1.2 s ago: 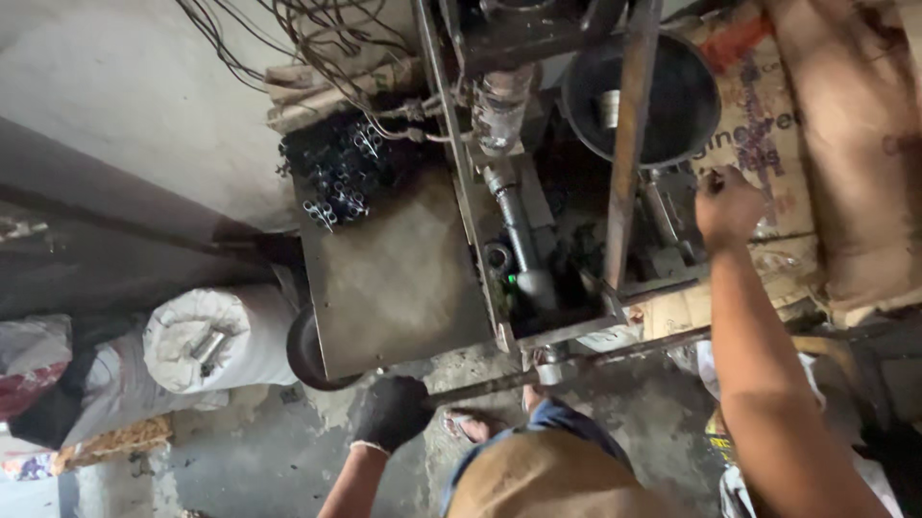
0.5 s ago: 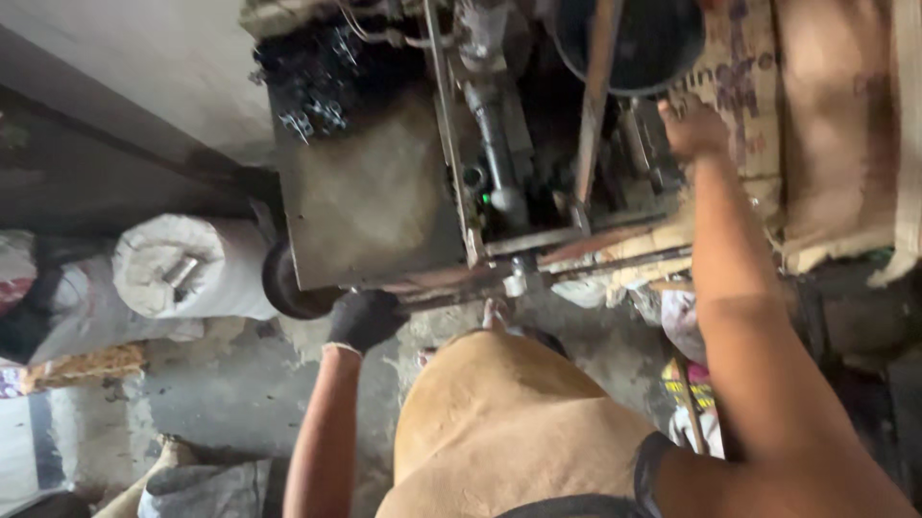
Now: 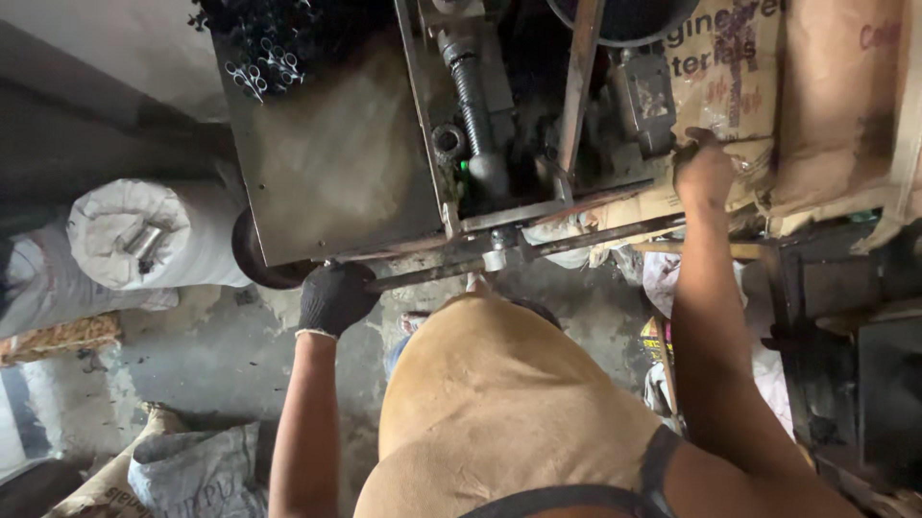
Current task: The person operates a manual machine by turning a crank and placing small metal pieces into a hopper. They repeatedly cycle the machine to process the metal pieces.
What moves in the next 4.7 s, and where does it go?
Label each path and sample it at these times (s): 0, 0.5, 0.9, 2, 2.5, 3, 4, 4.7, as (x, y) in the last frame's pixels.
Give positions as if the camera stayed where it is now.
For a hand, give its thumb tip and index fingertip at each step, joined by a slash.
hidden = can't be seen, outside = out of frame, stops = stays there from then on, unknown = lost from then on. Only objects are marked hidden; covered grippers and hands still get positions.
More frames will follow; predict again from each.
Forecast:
long steel crank bar: (504, 258) (507, 271) (515, 265) (512, 268) (511, 263) (520, 255) (530, 266) (541, 268)
left hand: (378, 288)/(370, 284) (378, 288)/(370, 280) (374, 288)/(372, 274) (379, 284)/(374, 275) (377, 287)/(372, 282) (377, 291)/(366, 289) (393, 279)/(397, 257) (334, 252)/(338, 237)
right hand: (686, 144)/(688, 127) (492, 32)/(499, 3) outside (484, 12)/(491, 1) unknown

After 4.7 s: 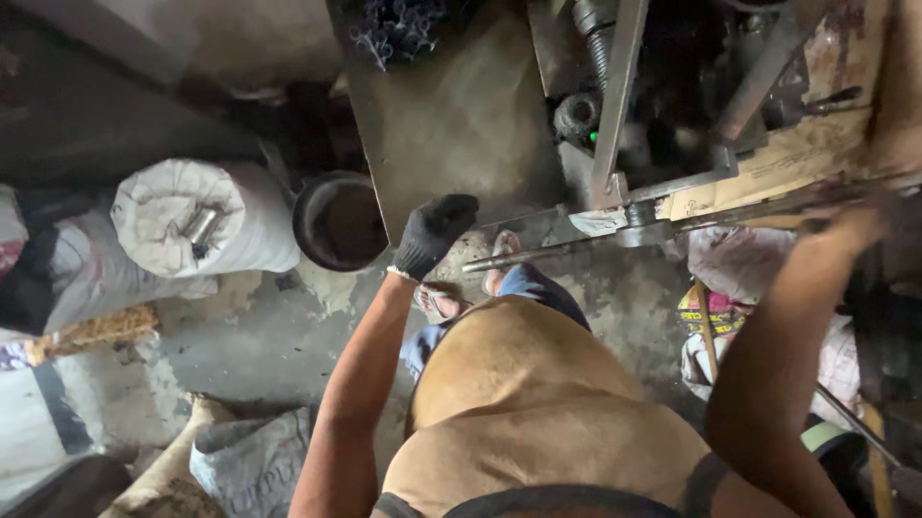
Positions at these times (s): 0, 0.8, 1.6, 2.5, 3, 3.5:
long steel crank bar: (645, 233) (675, 260) stops
small metal mold block: hidden outside (474, 98) (502, 147) (510, 124) (512, 154)
left hand: (469, 220)/(470, 205) (545, 10)/outside (475, 117)/(440, 75) (509, 160)/(509, 87) (520, 152)/(528, 79) (519, 176)/(528, 113)
right hand: (896, 186)/(869, 177) outside (642, 138)/(644, 133) (629, 168)/(642, 161) (633, 163)/(642, 161) (627, 159)/(638, 157)

